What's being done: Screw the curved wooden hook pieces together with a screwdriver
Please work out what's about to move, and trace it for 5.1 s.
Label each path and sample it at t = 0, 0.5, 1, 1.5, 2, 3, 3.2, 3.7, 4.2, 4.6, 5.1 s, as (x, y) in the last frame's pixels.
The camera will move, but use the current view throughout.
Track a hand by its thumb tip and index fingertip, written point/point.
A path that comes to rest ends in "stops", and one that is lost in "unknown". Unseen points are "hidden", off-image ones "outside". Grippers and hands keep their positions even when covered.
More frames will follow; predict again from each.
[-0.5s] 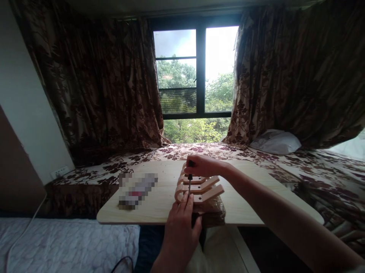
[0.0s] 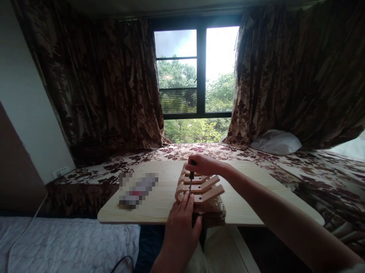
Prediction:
left hand: (195, 216)/(192, 194) (195, 215)/(192, 195) (195, 216)/(193, 194) (194, 223)/(193, 201) stops

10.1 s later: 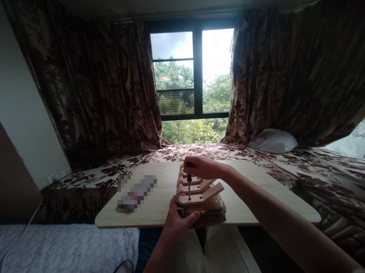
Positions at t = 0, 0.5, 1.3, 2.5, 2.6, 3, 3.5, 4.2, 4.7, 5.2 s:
left hand: (195, 211)/(185, 193) (197, 212)/(185, 194) (196, 212)/(183, 192) (197, 211)/(184, 192) (196, 212)/(185, 192) (196, 211)/(184, 192) (194, 210)/(185, 203) (188, 215)/(187, 200) stops

